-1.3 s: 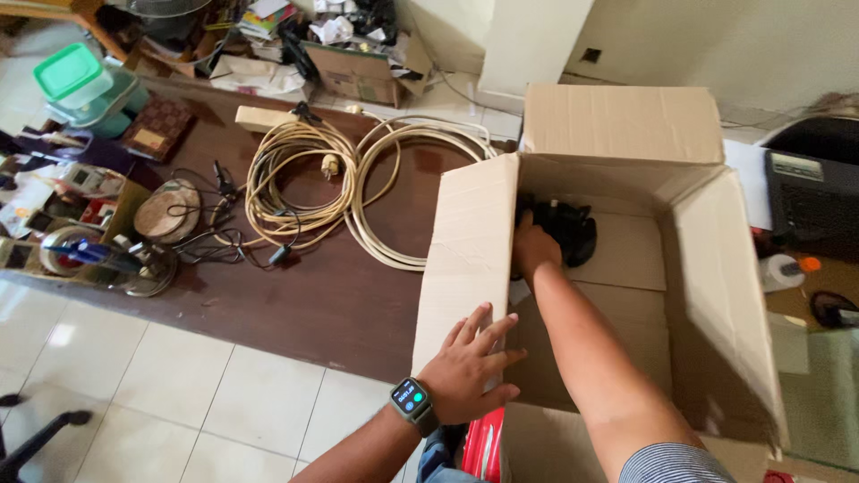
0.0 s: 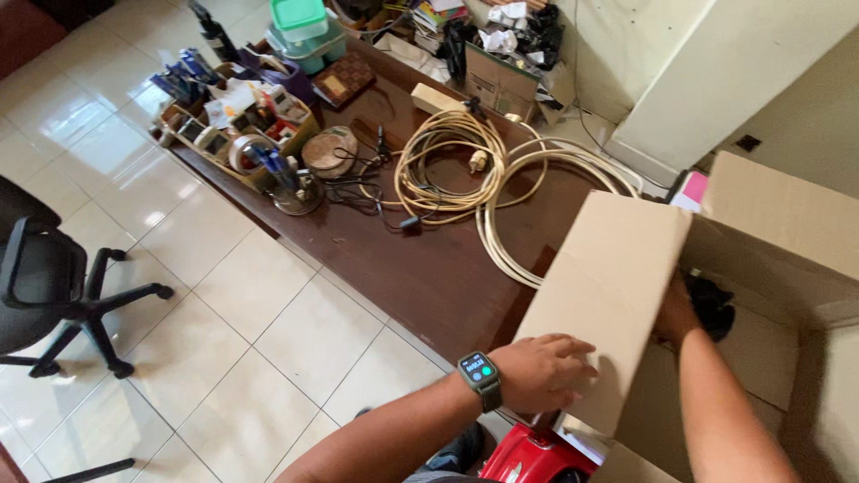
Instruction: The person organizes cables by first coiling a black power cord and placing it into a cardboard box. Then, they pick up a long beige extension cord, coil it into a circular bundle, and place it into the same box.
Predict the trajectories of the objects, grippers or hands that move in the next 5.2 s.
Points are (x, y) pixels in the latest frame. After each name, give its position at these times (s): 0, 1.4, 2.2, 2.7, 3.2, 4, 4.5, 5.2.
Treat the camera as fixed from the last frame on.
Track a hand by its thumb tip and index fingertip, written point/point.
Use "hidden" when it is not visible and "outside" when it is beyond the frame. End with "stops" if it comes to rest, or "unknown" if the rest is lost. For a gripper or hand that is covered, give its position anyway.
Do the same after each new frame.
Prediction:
black power cord with plug: (365, 181) (365, 169) (384, 143) (446, 142) (376, 251) (243, 335) (154, 392) (90, 408)
bundled black cable with adapter: (707, 306) hidden hidden (669, 291) (669, 291) hidden hidden hidden
left hand: (572, 400)/(596, 378) (355, 223)/(363, 211) (358, 248)/(365, 243) (426, 281)/(446, 254) (403, 334)/(414, 321) (100, 402)/(94, 397) (205, 371)/(203, 340) (147, 380)/(140, 375)
right hand: (634, 298)/(655, 259) (389, 210)/(391, 193) (400, 168)/(412, 170) (487, 170)/(481, 165) (392, 270)/(384, 240) (295, 334)/(303, 327) (226, 349)/(223, 358) (189, 340)/(202, 362)

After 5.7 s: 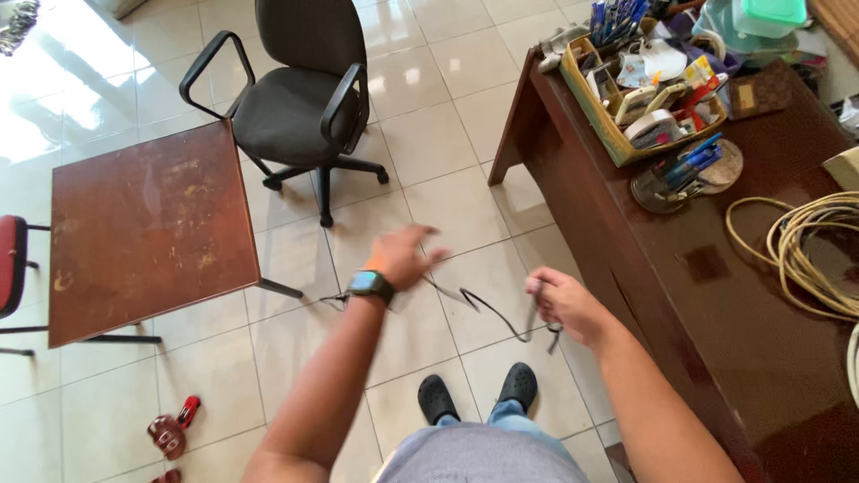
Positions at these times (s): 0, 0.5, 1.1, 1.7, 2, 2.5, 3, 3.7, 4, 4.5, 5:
black power cord with plug: (483, 303) (479, 264) (511, 277) (515, 233) (526, 277) (550, 272) (540, 293) (560, 267) (553, 267) (541, 248) (506, 267)
left hand: (444, 253)/(434, 234) (463, 251)/(452, 257) (469, 265)/(461, 229) (478, 232)/(458, 237) (537, 259)/(518, 262) (542, 267)/(522, 268) (574, 284)/(555, 280) (543, 260)/(522, 259) (531, 251)/(511, 253) (488, 245)/(466, 248) (502, 269)/(483, 267)
right hand: (529, 280)/(532, 290) (523, 271)/(525, 274) (558, 280)/(558, 290) (640, 253)/(636, 267) (565, 264)/(559, 289) (578, 270)/(582, 289) (576, 287)/(572, 287) (574, 279)/(577, 282) (579, 295)/(570, 268) (613, 274)/(609, 272) (521, 271)/(527, 282)

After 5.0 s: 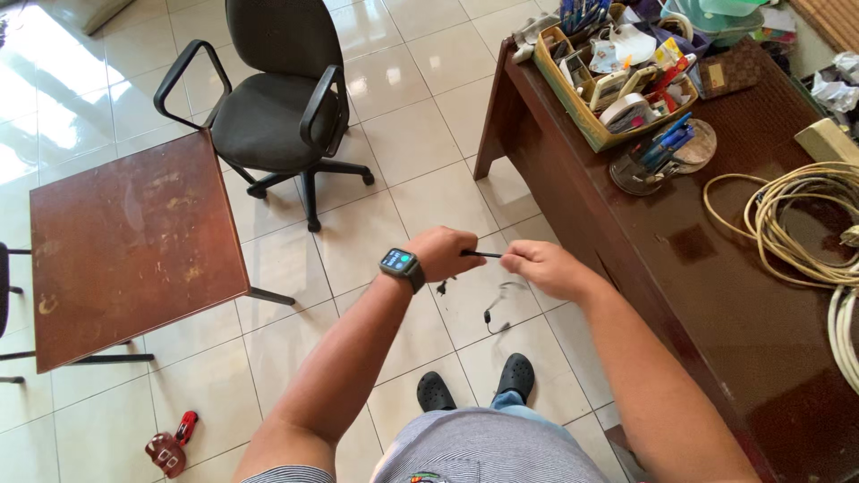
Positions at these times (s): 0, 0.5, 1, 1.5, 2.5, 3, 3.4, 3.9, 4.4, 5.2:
black power cord with plug: (489, 258) (497, 259) (500, 242) (482, 297) (482, 282) (493, 234) (501, 250) (519, 232) (515, 254) (488, 228)
left hand: (484, 259)/(466, 258) (481, 259)/(462, 262) (438, 249)/(421, 251) (484, 264)/(472, 266) (491, 266)/(480, 262) (472, 248)/(469, 247) (505, 239)/(508, 239) (515, 248)/(517, 216) (510, 252)/(523, 216) (451, 190)/(470, 189)
right hand: (504, 261)/(510, 271) (528, 273)/(524, 273) (570, 244)/(563, 242) (470, 276)/(463, 237) (487, 284)/(485, 243) (514, 228)/(507, 231) (521, 230)/(495, 215) (521, 222)/(502, 208) (512, 229)/(500, 235) (490, 245)/(492, 249)

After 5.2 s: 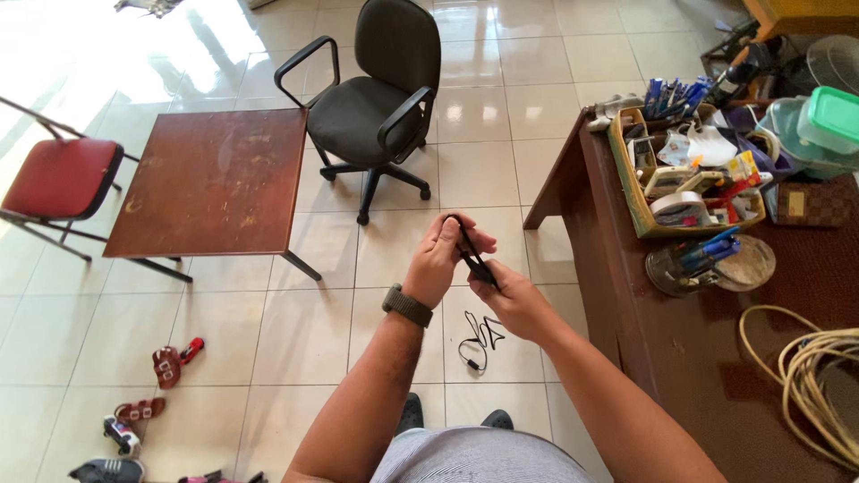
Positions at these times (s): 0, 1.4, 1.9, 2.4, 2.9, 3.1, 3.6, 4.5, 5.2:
black power cord with plug: (476, 266) (496, 242) (499, 236) (461, 227) (467, 251) (472, 253) (500, 289) (497, 266) (512, 285)
left hand: (451, 219)/(470, 224) (516, 256)/(513, 235) (503, 256)/(505, 256) (478, 220)/(472, 225) (481, 229)/(488, 249) (490, 239)/(505, 245) (500, 300)/(501, 266) (516, 270)/(509, 268) (532, 309)/(512, 317)
right hand: (476, 283)/(478, 287) (504, 235)/(512, 222) (496, 238)/(494, 223) (479, 291)/(464, 258) (483, 285)/(470, 264) (480, 278)/(477, 270) (497, 296)/(491, 277) (513, 261)/(519, 259) (529, 289)/(511, 270)

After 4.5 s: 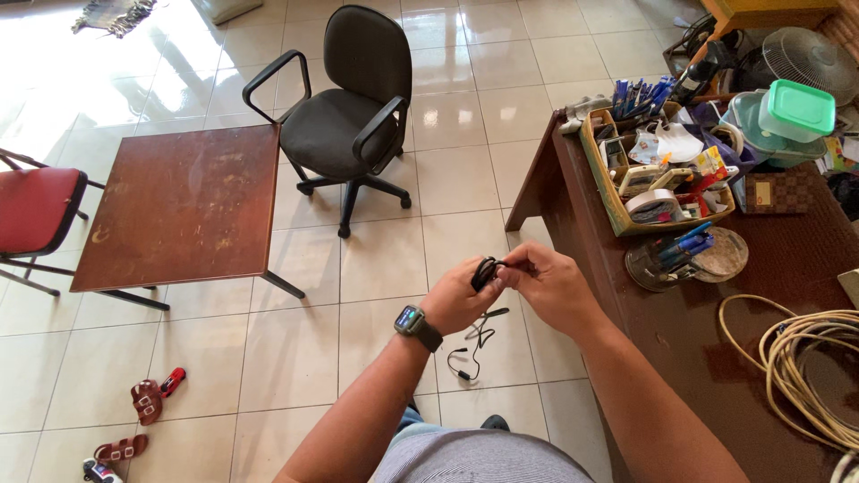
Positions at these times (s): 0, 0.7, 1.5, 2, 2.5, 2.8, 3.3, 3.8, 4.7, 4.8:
black power cord with plug: (485, 276) (501, 295) (494, 279) (475, 252) (445, 267) (476, 290) (481, 277) (493, 276) (501, 284) (501, 284)
left hand: (503, 280)/(497, 278) (522, 318)/(503, 327) (507, 275)/(512, 279) (491, 246)/(489, 250) (454, 244)/(450, 262) (485, 280)/(488, 288) (496, 290)/(481, 296) (508, 283)/(507, 273) (513, 284)/(507, 267) (513, 283)/(507, 266)
right hand: (500, 271)/(505, 268) (518, 298)/(499, 280) (509, 265)/(499, 264) (509, 254)/(505, 221) (482, 307)/(486, 305) (495, 292)/(489, 284) (501, 278)/(502, 269) (509, 274)/(514, 263) (513, 271)/(511, 276) (512, 270)/(511, 275)

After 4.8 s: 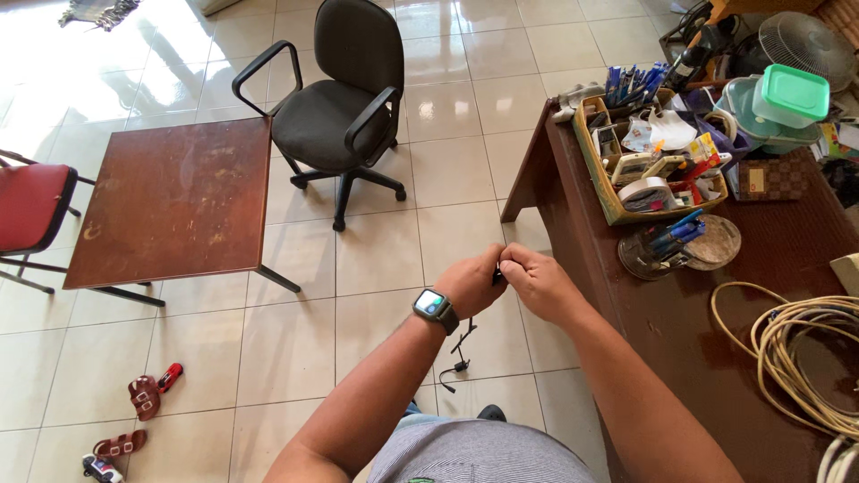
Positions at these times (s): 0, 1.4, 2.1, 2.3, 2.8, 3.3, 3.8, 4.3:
black power cord with plug: (494, 278) (465, 252) (479, 282) (482, 268) (472, 261) (475, 259) (472, 271) (476, 280)
left hand: (506, 277)/(499, 259) (484, 239)/(502, 244) (484, 297)/(485, 270) (490, 286)/(482, 287) (489, 263)/(483, 267) (496, 269)/(490, 271) (494, 290)/(487, 290) (502, 304)/(484, 296)
right hand: (505, 264)/(504, 268) (462, 284)/(466, 269) (487, 276)/(481, 268) (500, 284)/(485, 233) (501, 262)/(500, 263) (503, 259)/(500, 255) (498, 267)/(494, 261) (495, 281)/(499, 276)

